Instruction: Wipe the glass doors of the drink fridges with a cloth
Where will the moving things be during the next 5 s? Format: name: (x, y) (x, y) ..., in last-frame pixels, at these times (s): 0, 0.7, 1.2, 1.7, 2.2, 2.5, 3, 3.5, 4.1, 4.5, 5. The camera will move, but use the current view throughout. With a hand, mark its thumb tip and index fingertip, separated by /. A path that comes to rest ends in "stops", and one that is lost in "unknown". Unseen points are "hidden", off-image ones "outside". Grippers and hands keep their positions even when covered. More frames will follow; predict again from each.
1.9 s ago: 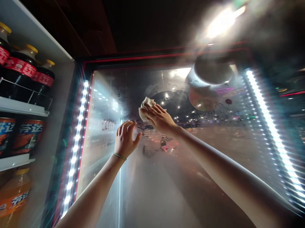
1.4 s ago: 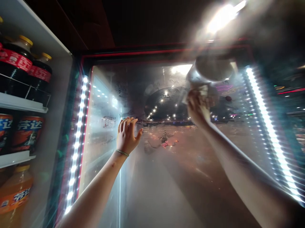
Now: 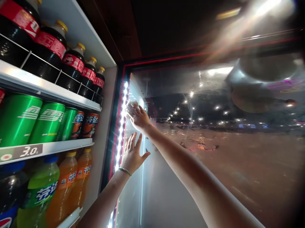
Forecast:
crumpled white cloth: (132, 108) (228, 106) outside (243, 116) (152, 111) (131, 118) (163, 120) (233, 124) outside (240, 139) (152, 129)
left hand: (147, 150)/(141, 134) (197, 154)/(196, 136) (260, 163)/(263, 141) (204, 153)/(201, 135) (155, 162)/(152, 146) (152, 171)/(149, 155) (166, 167)/(164, 150) (217, 176)/(214, 157) (218, 183)/(218, 165) (187, 178)/(187, 161) (142, 171)/(141, 155)
right hand: (132, 116)/(128, 108) (225, 116)/(218, 104) outside/(300, 114) (233, 127)/(231, 113) (150, 123)/(147, 112) (130, 130)/(125, 122) (164, 131)/(159, 121) (230, 136)/(223, 123) (304, 158)/outside (227, 151)/(229, 138) (149, 144)/(147, 132)

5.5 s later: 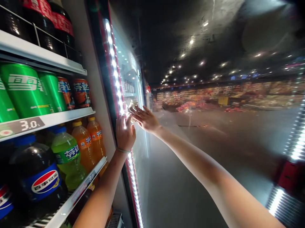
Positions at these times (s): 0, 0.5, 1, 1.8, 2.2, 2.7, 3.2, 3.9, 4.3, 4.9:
crumpled white cloth: (132, 108) (174, 106) (225, 106) (280, 119) (204, 121) (145, 120) (143, 126) (251, 114) (224, 111) (185, 107)
left hand: (133, 126)/(132, 114) (163, 126)/(163, 115) (207, 126)/(213, 116) (213, 133)/(219, 123) (180, 135)/(183, 125) (140, 139)/(140, 129) (139, 139)/(138, 129) (203, 134)/(205, 123) (205, 135)/(210, 125) (160, 134)/(160, 125)
right hand: (138, 120)/(130, 113) (175, 119)/(170, 109) (221, 120)/(217, 110) (258, 127)/(267, 118) (196, 134)/(196, 124) (144, 134)/(141, 125) (147, 137)/(140, 130) (237, 127)/(238, 116) unknown

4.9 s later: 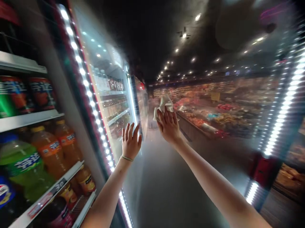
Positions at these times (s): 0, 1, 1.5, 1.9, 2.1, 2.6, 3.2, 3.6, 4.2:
crumpled white cloth: (164, 106) (163, 95) (257, 91) (260, 87) (209, 78) (120, 125) (106, 59) (119, 135) (129, 110)
left hand: (140, 135)/(139, 125) (145, 127)/(144, 117) (202, 122)/(208, 111) (182, 120)/(185, 109) (160, 121)/(161, 111) (116, 131)/(111, 121) (110, 131)/(104, 121) (109, 133)/(104, 123) (124, 127)/(121, 117)
right hand: (157, 122)/(157, 110) (162, 110)/(157, 99) (240, 106)/(241, 93) (237, 99)/(247, 87) (195, 96)/(199, 82) (128, 132)/(117, 128) (114, 79)/(102, 69) (120, 127)/(117, 128) (142, 120)/(129, 121)

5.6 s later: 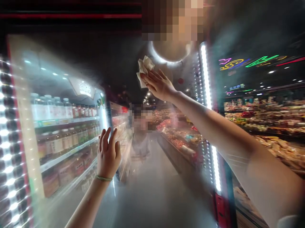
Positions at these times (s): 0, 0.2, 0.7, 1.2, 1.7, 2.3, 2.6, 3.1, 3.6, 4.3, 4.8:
crumpled white cloth: (145, 70) (138, 124) (172, 77) (194, 162) (198, 126) (119, 170) (55, 195) (104, 180) (174, 166) (184, 171) (84, 197)
left hand: (118, 142)/(117, 130) (125, 142)/(125, 129) (140, 136)/(142, 123) (155, 155)/(156, 143) (149, 165)/(150, 152) (81, 197)/(83, 180) (28, 218)/(35, 197) (57, 209)/(59, 191) (125, 195)/(126, 180) (119, 197)/(122, 182) (54, 221)/(60, 201)
right hand: (146, 89)/(138, 77) (150, 135)/(137, 133) (171, 95)/(163, 86) (187, 175)/(185, 162) (193, 140)/(192, 128) (108, 191)/(110, 177) (47, 215)/(44, 201) (95, 201)/(94, 187) (166, 183)/(167, 170) (168, 185)/(179, 172) (76, 225)/(75, 209)

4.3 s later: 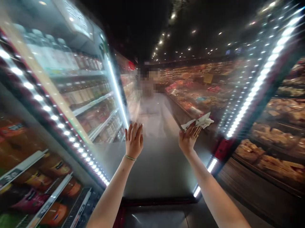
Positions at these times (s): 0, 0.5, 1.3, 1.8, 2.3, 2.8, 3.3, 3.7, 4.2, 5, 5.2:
crumpled white cloth: (199, 122) (113, 134) (102, 140) (107, 48) (137, 95) (159, 129) (210, 27) (194, 132) (232, 92) (165, 138) (143, 141)
left hand: (140, 135)/(142, 126) (98, 144)/(97, 134) (85, 142)/(85, 132) (108, 129)/(105, 119) (124, 122)/(123, 111) (146, 120)/(148, 109) (168, 114)/(173, 102) (178, 123)/(183, 112) (178, 127)/(182, 117) (134, 146)/(137, 137) (116, 148)/(118, 139)
right hand: (180, 131)/(192, 123) (112, 147)/(108, 140) (108, 144)/(99, 143) (112, 82)/(104, 63) (145, 109)/(135, 103) (164, 136)/(156, 132) (196, 65)/(195, 44) (193, 137)/(188, 131) (212, 108)/(221, 94) (156, 146)/(159, 139) (135, 150)/(136, 142)

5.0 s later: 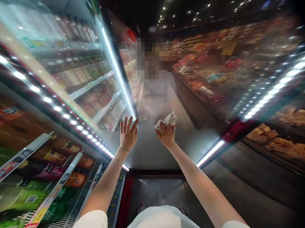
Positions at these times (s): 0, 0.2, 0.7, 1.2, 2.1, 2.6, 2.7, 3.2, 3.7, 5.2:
crumpled white cloth: (167, 121) (144, 124) (120, 127) (179, 118) (171, 119) (127, 121) (127, 120) (188, 94) (233, 94) (167, 119)
left hand: (134, 129)/(137, 120) (116, 131)/(117, 122) (105, 136)/(106, 127) (145, 131)/(148, 123) (134, 129)/(137, 121) (108, 130)/(108, 122) (110, 129)/(109, 121) (140, 115)/(143, 105) (149, 111)/(155, 100) (124, 131)/(123, 122)
right hand: (158, 129)/(161, 121) (136, 132)/(137, 125) (119, 136)/(117, 129) (168, 127)/(170, 120) (157, 127)/(163, 118) (120, 131)/(120, 123) (121, 130)/(120, 123) (173, 108)/(176, 97) (209, 100)/(222, 91) (160, 126)/(159, 119)

